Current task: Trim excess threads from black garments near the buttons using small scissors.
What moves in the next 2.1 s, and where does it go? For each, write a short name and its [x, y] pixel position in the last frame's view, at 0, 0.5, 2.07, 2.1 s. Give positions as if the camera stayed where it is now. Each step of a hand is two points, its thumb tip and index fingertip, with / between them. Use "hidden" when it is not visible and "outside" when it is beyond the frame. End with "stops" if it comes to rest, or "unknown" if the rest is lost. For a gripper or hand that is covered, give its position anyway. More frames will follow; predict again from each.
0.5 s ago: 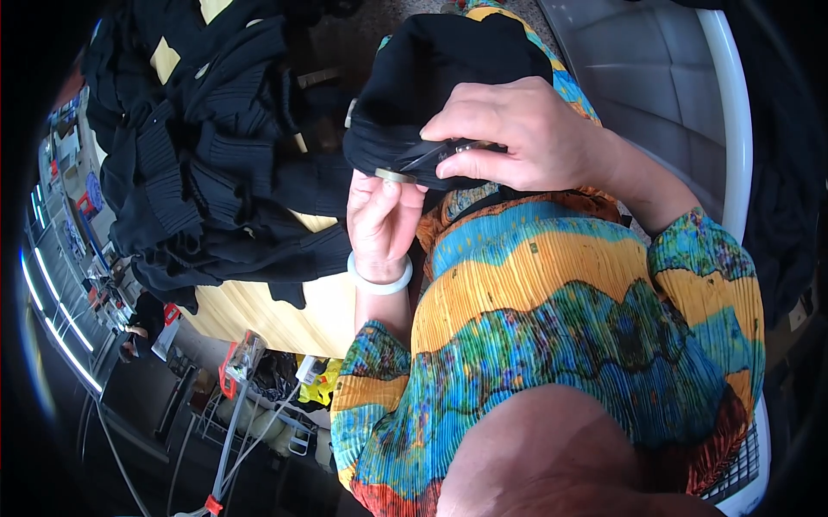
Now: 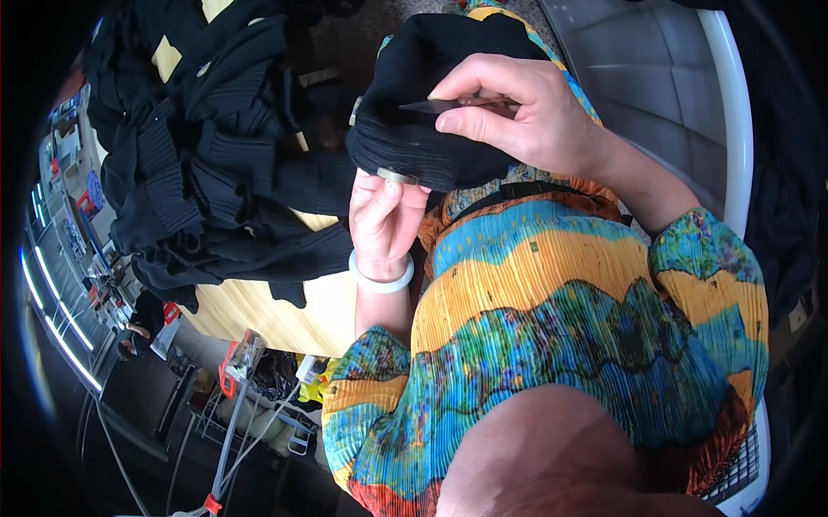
black buttoned garment: [437, 88] [445, 83] [441, 100] [451, 103]
small thread scissors: [455, 106] [454, 124] hidden hidden
left hand: [392, 181]/[388, 125] [432, 154]/[420, 129] [463, 141]/[461, 136] [488, 153]/[482, 147]
right hand: [447, 132]/[452, 109] [451, 147]/[432, 111] [480, 112]/[461, 94] [481, 83]/[468, 68]

